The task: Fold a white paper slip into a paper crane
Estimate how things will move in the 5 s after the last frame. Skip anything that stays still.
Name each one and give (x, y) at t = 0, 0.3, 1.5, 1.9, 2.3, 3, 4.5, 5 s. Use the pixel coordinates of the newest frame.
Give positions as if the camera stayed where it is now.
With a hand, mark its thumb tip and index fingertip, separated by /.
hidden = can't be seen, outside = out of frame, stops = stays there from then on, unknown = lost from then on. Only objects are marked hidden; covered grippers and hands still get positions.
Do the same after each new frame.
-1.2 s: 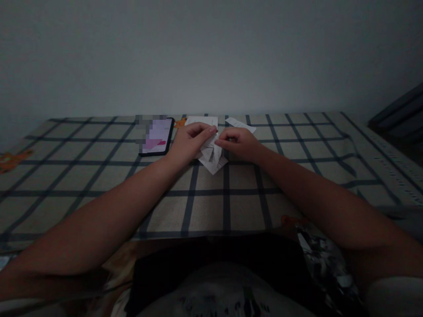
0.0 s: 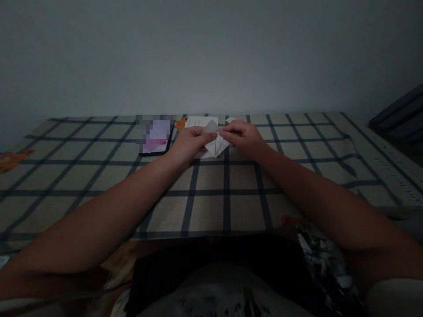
left hand: (219, 135)/(216, 137) (219, 134)/(213, 136) (217, 130)/(212, 135) (220, 138)/(218, 135) (220, 140)/(218, 135) (220, 142)/(218, 133) (219, 142)/(215, 124) (221, 144)/(217, 126)

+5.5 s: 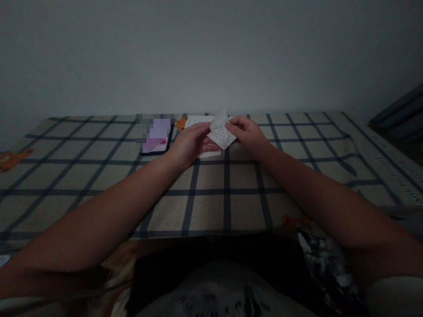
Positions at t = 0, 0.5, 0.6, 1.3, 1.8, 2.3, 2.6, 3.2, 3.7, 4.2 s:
left hand: (213, 124)/(218, 126) (221, 128)/(221, 132) (223, 130)/(221, 134) (222, 133)/(212, 136) (220, 130)/(215, 134) (220, 131)/(216, 134) (221, 133)/(217, 134) (220, 136)/(219, 128) (222, 140)/(219, 121) (222, 140)/(220, 121)
right hand: (222, 126)/(228, 127) (222, 128)/(229, 130) (221, 129)/(228, 131) (218, 132)/(225, 134) (219, 131)/(226, 133) (220, 132)/(227, 133) (218, 135)/(223, 136) (219, 135)/(221, 133) (219, 132)/(226, 133) (220, 133)/(226, 133)

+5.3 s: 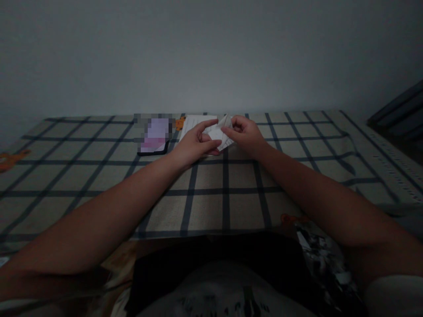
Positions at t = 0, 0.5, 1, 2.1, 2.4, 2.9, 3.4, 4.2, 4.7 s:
folded white origami paper: (219, 135) (220, 135) (220, 135) (217, 147) (214, 148) (214, 151) (210, 158) stops
left hand: (221, 144)/(219, 122) (221, 146)/(219, 121) (222, 148)/(219, 121) (219, 133)/(217, 136) (216, 131)/(214, 134) (218, 133)/(215, 136) (220, 138)/(214, 142) stops
right hand: (219, 130)/(226, 130) (220, 130)/(227, 130) (220, 130)/(227, 130) (214, 144)/(221, 143) (216, 135)/(219, 137) stops

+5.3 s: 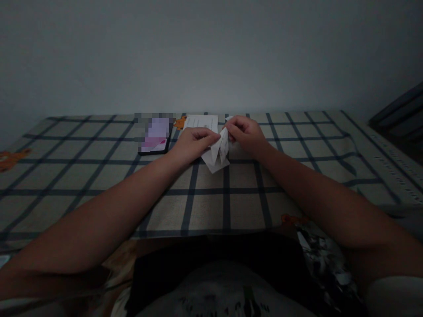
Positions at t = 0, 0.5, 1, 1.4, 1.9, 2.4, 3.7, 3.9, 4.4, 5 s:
folded white origami paper: (217, 152) (215, 135) (219, 134) (219, 137) (218, 137) (216, 132) (216, 128) (215, 128) (216, 133) (219, 141)
left hand: (222, 138)/(218, 143) (214, 125)/(213, 129) (219, 129)/(218, 128) (218, 131)/(216, 129) (214, 132)/(216, 127) (215, 131)/(213, 117) (222, 145)/(215, 116) (222, 146)/(215, 115) (216, 126)/(210, 131) (221, 136)/(218, 145)
right hand: (224, 126)/(227, 133) (218, 132)/(221, 126) (221, 129)/(227, 127) (220, 132)/(221, 129) (222, 132)/(219, 127) (223, 129)/(218, 124) (217, 134)/(222, 138) (217, 134)/(221, 138) (215, 138)/(221, 142) (217, 133)/(224, 141)

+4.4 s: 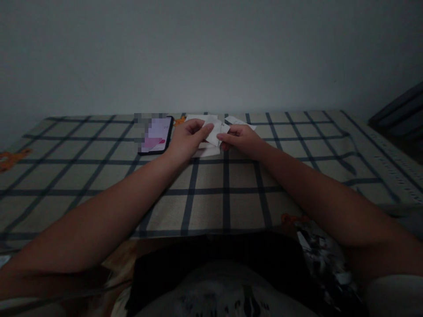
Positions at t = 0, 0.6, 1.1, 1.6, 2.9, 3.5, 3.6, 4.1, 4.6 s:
left hand: (215, 126)/(210, 131) (221, 136)/(217, 145) (217, 131)/(212, 145) (222, 137)/(217, 140) (208, 115)/(218, 120) (214, 129)/(216, 118) (215, 134)/(216, 118) (216, 138)/(215, 119) (220, 141)/(218, 122)
right hand: (214, 137)/(220, 142) (217, 132)/(223, 140) (217, 124)/(225, 142) (221, 121)/(227, 140) (215, 150)/(214, 136) (217, 136)/(214, 135) (219, 132)/(217, 134) (219, 135)/(214, 134) (221, 140)/(211, 135)

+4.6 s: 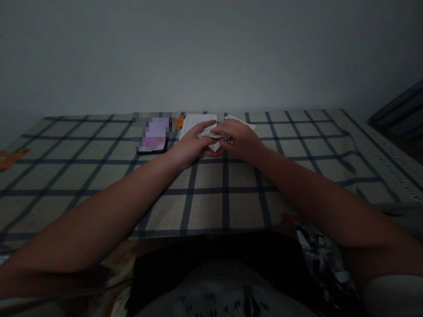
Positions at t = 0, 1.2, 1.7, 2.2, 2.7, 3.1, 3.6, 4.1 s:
left hand: (219, 141)/(217, 121) (211, 137)/(209, 120) (211, 137)/(209, 121) (211, 139)/(210, 121) (210, 137)/(208, 118) (213, 139)/(209, 118) (216, 138)/(210, 118) (218, 137)/(211, 115)
right hand: (221, 140)/(210, 135) (219, 132)/(215, 125) (222, 138)/(216, 138) (227, 136)/(217, 130) (223, 137)/(218, 133) (219, 138)/(216, 135) (219, 134)/(206, 129) (217, 135)/(217, 109)

